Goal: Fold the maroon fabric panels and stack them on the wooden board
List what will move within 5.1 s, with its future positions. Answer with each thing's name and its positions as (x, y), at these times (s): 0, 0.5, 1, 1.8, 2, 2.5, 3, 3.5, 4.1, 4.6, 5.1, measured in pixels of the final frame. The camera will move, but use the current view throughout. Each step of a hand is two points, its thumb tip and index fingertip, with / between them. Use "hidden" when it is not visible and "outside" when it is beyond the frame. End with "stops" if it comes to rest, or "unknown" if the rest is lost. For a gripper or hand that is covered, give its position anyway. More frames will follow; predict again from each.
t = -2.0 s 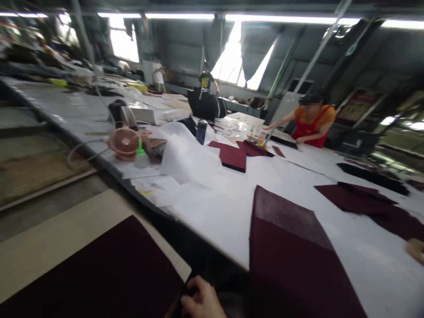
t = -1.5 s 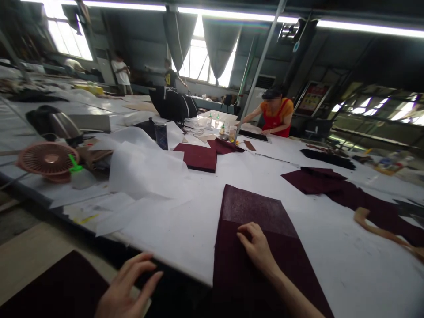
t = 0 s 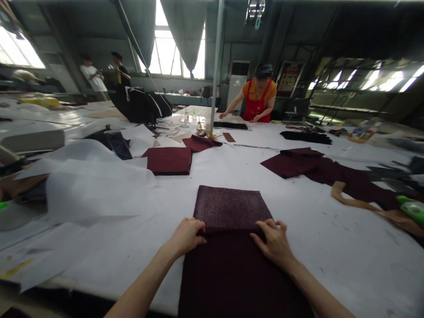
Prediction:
maroon fabric panel: (238, 276) (234, 271) (233, 266) (234, 267) (236, 268) (238, 272) (239, 272) (240, 274) (242, 275) (240, 271) (239, 269)
left hand: (205, 240)/(204, 236) (204, 242)/(203, 233) (196, 230)/(199, 230) (195, 237)/(199, 233) (193, 238)/(196, 233) (200, 242)/(206, 229) (205, 244)/(213, 229) (214, 244)/(224, 230) (230, 244)/(238, 230) (241, 243)/(248, 230) (253, 244)/(259, 230)
right hand: (256, 235)/(257, 226) (216, 233)/(212, 226) (212, 229)/(205, 230) (213, 234)/(203, 231) (214, 234)/(203, 231) (218, 233)/(208, 229) (236, 233)/(225, 230) (247, 234)/(236, 231) (258, 235)/(248, 230) (270, 236)/(261, 232) (278, 237)/(269, 232)

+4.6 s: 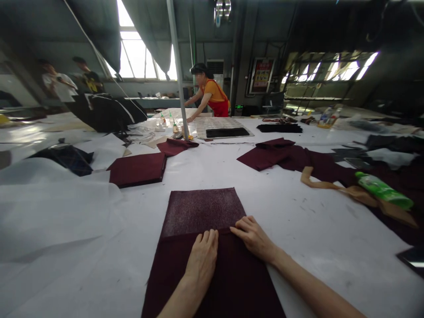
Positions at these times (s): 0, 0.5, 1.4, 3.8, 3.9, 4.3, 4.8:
left hand: (210, 246)/(218, 231) (223, 244)/(229, 228) (232, 243)/(239, 228) unknown
right hand: (238, 233)/(229, 231) (246, 233)/(238, 229) (260, 230)/(251, 226) unknown

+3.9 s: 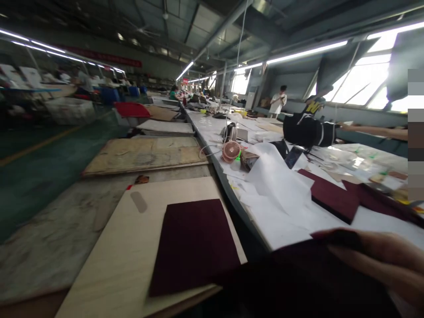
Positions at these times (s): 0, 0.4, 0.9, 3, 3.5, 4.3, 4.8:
maroon fabric panel: hidden (249, 223) (205, 236) (200, 238) (198, 239) (196, 235) (224, 213)

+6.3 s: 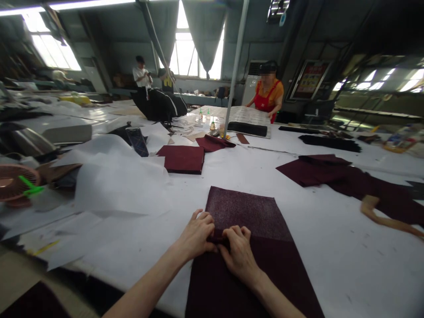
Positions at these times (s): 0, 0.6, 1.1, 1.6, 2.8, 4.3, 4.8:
maroon fabric panel: (250, 281) (244, 279) (244, 272) (243, 273) (246, 273) (249, 280) (250, 279)
left hand: (219, 253)/(213, 238) (217, 254)/(211, 241) (206, 233)/(209, 229) (204, 235)/(209, 233) (208, 243)/(213, 233) (223, 248)/(237, 235) (237, 250)/(250, 238)
right hand: (225, 244)/(224, 241) (253, 239)/(252, 229) (222, 232)/(215, 232) (223, 236)/(213, 232) (223, 238)/(214, 234) (256, 241)/(248, 239) (269, 244)/(259, 240)

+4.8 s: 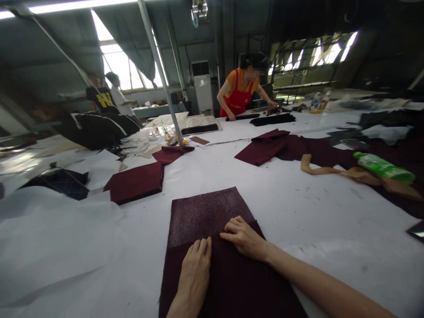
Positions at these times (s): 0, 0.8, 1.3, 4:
left hand: (201, 257)/(213, 238) (223, 249)/(230, 233) (235, 243)/(245, 228) unknown
right hand: (228, 237)/(219, 236) (247, 232)/(242, 233) (256, 232)/(250, 228) unknown

